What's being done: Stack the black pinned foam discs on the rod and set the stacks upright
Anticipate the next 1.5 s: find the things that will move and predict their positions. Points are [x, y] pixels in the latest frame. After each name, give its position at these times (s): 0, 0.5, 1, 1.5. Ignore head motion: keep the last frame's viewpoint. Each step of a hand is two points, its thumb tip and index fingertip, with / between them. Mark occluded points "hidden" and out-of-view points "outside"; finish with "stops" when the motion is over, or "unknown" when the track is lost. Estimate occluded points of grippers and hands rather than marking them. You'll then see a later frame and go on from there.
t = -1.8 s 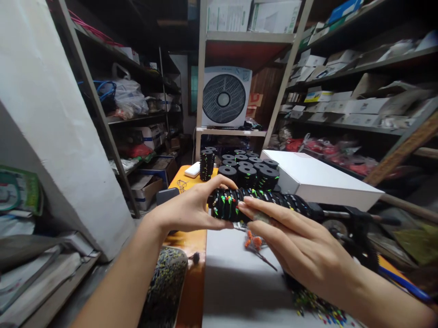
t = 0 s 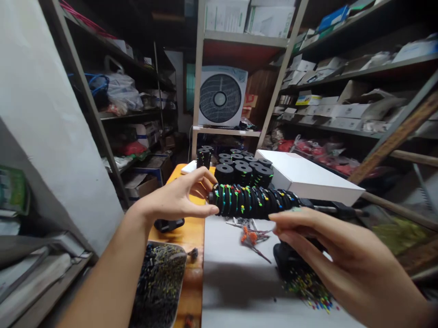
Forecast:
stack of black pinned foam discs: [253, 201] [231, 201] stops
right hand: [285, 235]/[277, 233] [221, 179]/[216, 183] [218, 183]/[213, 187] [222, 187]/[221, 194]

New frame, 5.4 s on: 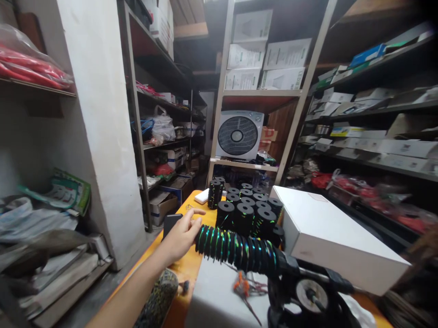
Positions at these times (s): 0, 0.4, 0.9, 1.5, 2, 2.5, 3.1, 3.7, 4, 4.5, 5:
stack of black pinned foam discs: [236, 249] [235, 249] [235, 249] [235, 249] [181, 232] [157, 206] [199, 188] [199, 192] [199, 191] [198, 188] [210, 189]
left hand: [203, 216]/[206, 215] [187, 265]/[190, 250] unknown

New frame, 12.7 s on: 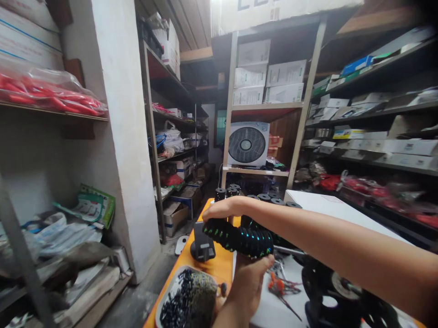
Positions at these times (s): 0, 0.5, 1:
left hand: [276, 258]/[258, 230] [272, 258]/[250, 227] [228, 240]/[241, 232]

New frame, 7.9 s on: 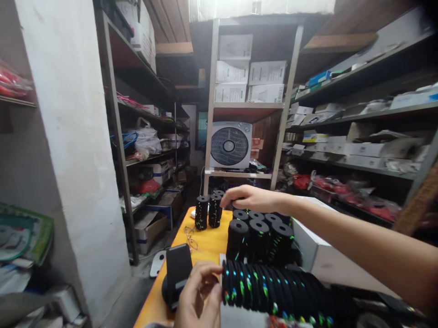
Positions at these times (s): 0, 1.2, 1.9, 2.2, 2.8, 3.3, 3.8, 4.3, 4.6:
stack of black pinned foam discs: [270, 292] [263, 290] [277, 288] [271, 288] [272, 294] [254, 285] [269, 287] [260, 291] [263, 290]
left hand: [217, 281]/[222, 275] [216, 282]/[220, 275] [226, 283]/[225, 268] [217, 281]/[225, 286] [236, 293]/[235, 261] [233, 294]/[225, 270] [233, 264]/[227, 263] [230, 267]/[228, 272] [236, 270]/[230, 265]
right hand: [228, 212]/[223, 208] [325, 299]/[298, 250] outside/[301, 271] outside/[315, 285] [258, 260]/[248, 258] [247, 305]/[234, 268] [253, 295]/[235, 270] [246, 301]/[235, 268] [251, 301]/[235, 274]

